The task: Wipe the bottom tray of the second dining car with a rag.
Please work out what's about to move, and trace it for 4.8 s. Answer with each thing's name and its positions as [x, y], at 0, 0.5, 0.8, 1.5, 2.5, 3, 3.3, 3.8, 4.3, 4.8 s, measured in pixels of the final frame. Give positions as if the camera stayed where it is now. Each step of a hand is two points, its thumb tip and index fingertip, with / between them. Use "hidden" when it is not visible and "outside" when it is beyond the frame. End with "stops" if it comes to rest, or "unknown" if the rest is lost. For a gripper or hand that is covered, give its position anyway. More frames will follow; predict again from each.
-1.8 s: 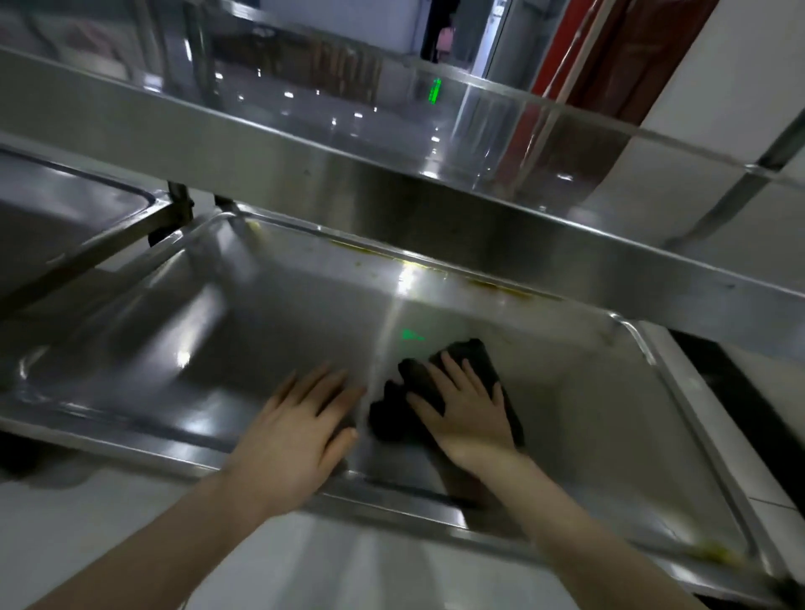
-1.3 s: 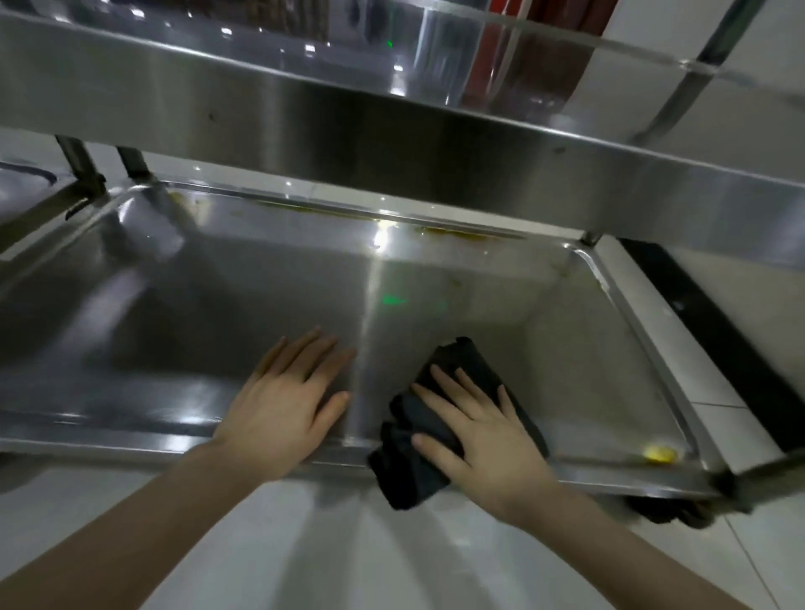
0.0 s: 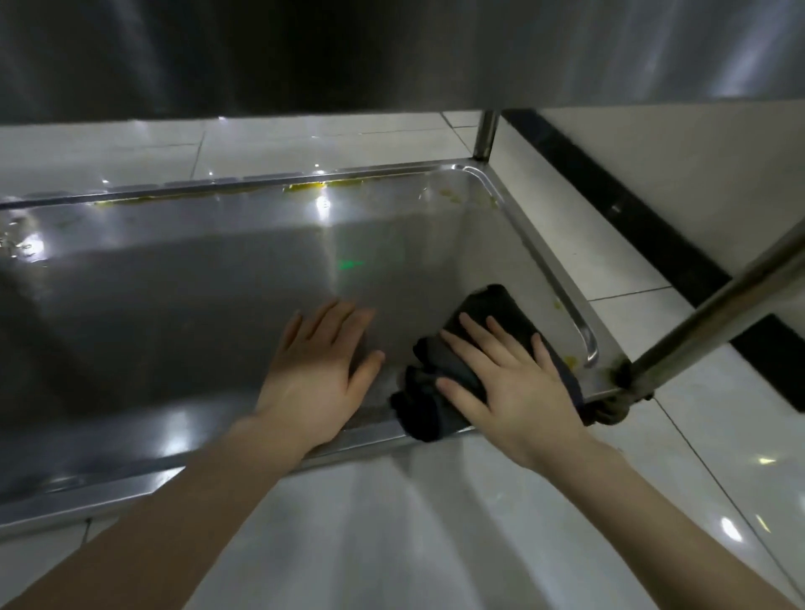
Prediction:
black cleaning rag: [484, 365] [473, 264] [526, 337] [540, 323] [568, 389] [424, 411] [528, 393] [389, 407] [119, 466] [32, 486]
left hand: [379, 351]/[365, 316] [401, 360]/[389, 326] [402, 361]/[388, 331] [398, 366]/[384, 340] [366, 433]/[369, 394] [322, 449]/[328, 397] [209, 478]/[246, 430] [81, 511]/[122, 465] outside outside
right hand: [441, 377]/[441, 329] [439, 262]/[447, 235] [491, 339]/[497, 296] [503, 319]/[512, 282] [553, 433]/[531, 367] [424, 453]/[390, 398] [508, 429]/[487, 369] [377, 455]/[351, 399] [100, 511]/[47, 454] [34, 535]/outside

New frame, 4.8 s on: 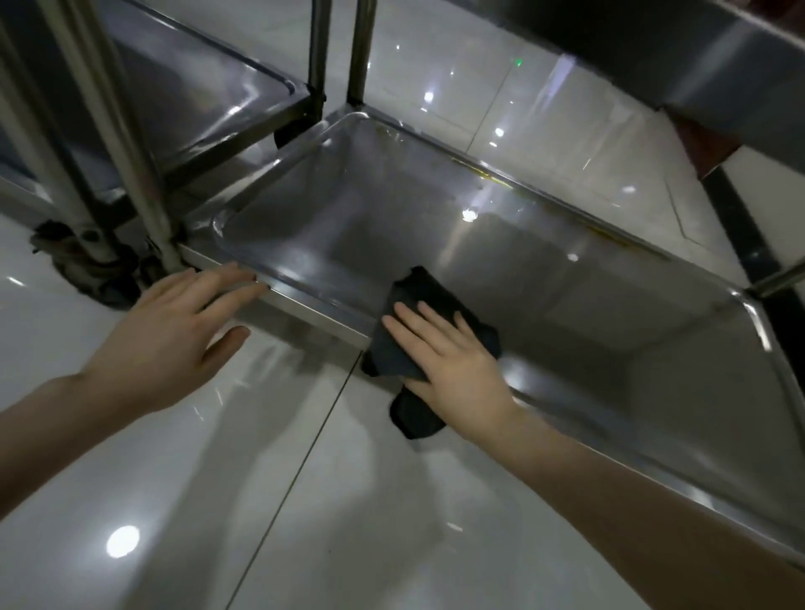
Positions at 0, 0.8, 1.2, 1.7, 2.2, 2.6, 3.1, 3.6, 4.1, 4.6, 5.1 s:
black cleaning rag: [428, 348] [263, 268] [337, 303] [292, 177] [305, 164] [442, 234] [411, 239] [644, 338] [584, 312] [623, 337] [785, 435]
left hand: [244, 326]/[256, 285] [156, 281]/[170, 241] [176, 277]/[187, 249] [199, 260]/[212, 237] [209, 268]/[218, 262] [311, 282]/[314, 269] [368, 278]/[363, 236] [482, 334]/[474, 301] [542, 366]/[526, 330] [607, 413]/[588, 370] [659, 444]/[639, 400]
right hand: [404, 377]/[393, 316] [233, 287]/[212, 227] [313, 330]/[289, 272] [266, 165]/[269, 138] [273, 147]/[277, 126] [421, 219]/[424, 197] [384, 221]/[386, 199] [628, 313]/[638, 296] [559, 292]/[561, 269] [601, 318]/[601, 293] outside

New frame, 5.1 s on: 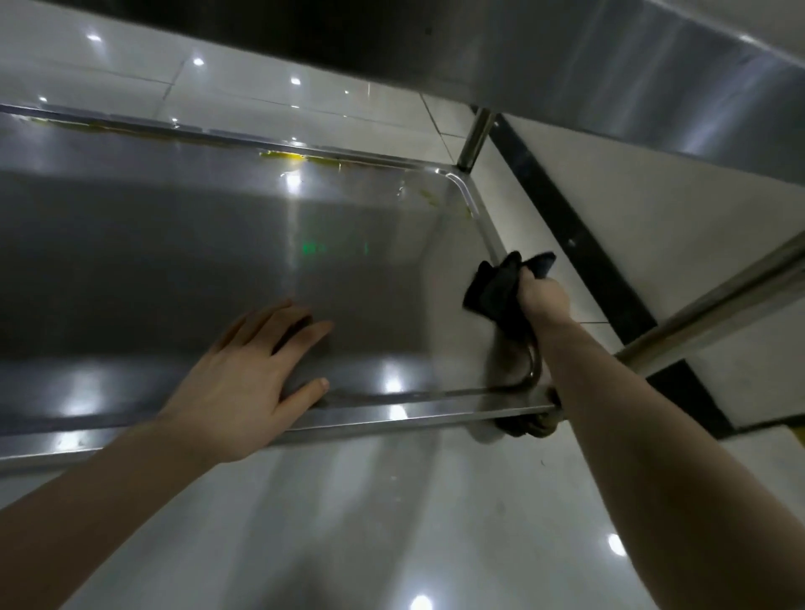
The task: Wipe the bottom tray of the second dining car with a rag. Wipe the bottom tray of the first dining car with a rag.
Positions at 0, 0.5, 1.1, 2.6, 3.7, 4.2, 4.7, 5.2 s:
black cleaning rag: [506, 289] [486, 281] [482, 289] hidden hidden hidden outside outside
right hand: [522, 270]/[523, 285] [495, 257]/[503, 238] [495, 271]/[500, 247] unknown

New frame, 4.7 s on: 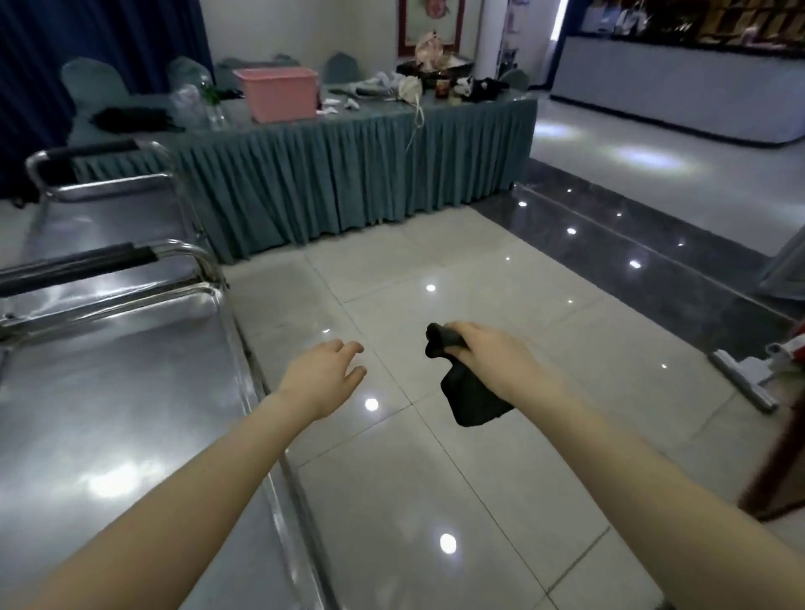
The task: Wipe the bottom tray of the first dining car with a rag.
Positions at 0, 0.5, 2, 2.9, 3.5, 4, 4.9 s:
black cleaning rag: [468, 377] [381, 298] [374, 496] [331, 595] outside outside outside
left hand: [363, 362]/[360, 342] [307, 326]/[296, 318] [414, 538]/[406, 561] outside outside outside outside
right hand: [447, 340]/[442, 331] [355, 282]/[347, 278] [371, 503]/[365, 528] [342, 607]/outside outside outside outside

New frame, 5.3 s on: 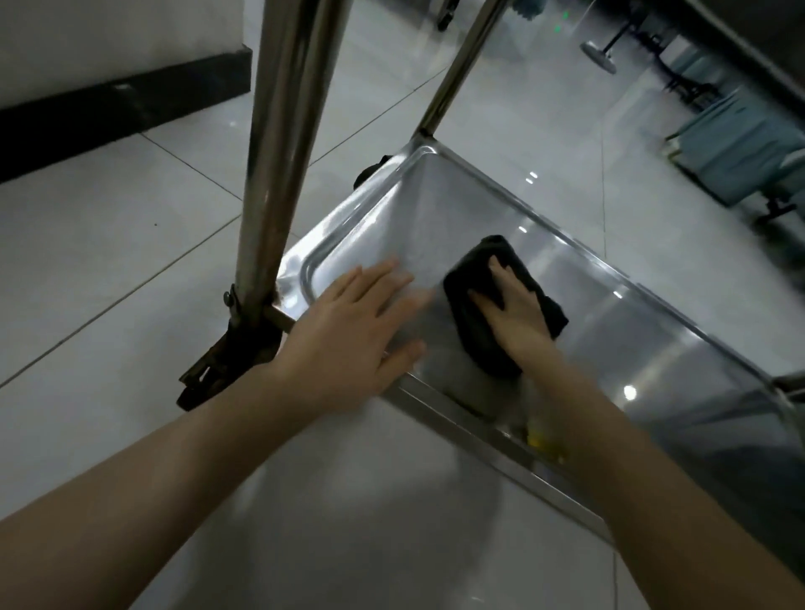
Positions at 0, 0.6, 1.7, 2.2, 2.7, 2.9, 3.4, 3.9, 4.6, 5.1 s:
black cleaning rag: [501, 306] [543, 413] [651, 500] [654, 426] [687, 409] [704, 485] [727, 439] [804, 515] outside outside
left hand: [419, 344]/[415, 294] [419, 336]/[411, 282] [586, 430]/[561, 373] [620, 454]/[599, 405] [635, 461]/[613, 407] [634, 452]/[626, 407] [691, 502]/[646, 445] [714, 532]/[664, 474] [725, 536]/[676, 481] [722, 534]/[675, 484]
right hand: [472, 285]/[480, 256] [515, 391]/[521, 348] [619, 515]/[594, 445] [618, 409]/[620, 373] [656, 377]/[663, 364] [671, 478]/[665, 430] [694, 404]/[700, 391] [773, 481]/[780, 463] [789, 479]/[802, 472] outside

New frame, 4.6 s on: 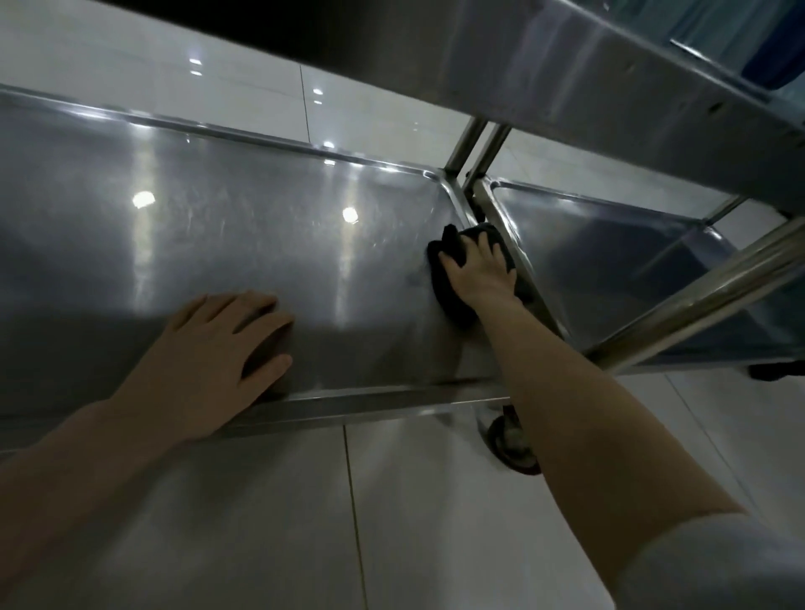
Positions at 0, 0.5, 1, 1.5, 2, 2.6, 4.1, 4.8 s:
black cleaning rag: [470, 273] [484, 304] [357, 249] [313, 261] [480, 323] [453, 330] [443, 376] [246, 380]
left hand: [287, 357]/[280, 324] [290, 356]/[280, 328] [281, 356]/[271, 332] [233, 325]/[227, 290] [226, 353]/[226, 314] [205, 367]/[221, 324] [39, 457]/[100, 392] outside
right hand: [442, 253]/[462, 240] [452, 278]/[475, 261] [316, 253]/[319, 222] [261, 266]/[267, 229] [442, 311]/[459, 283] [412, 328]/[426, 292] [421, 411]/[418, 370] [232, 435]/[213, 380]

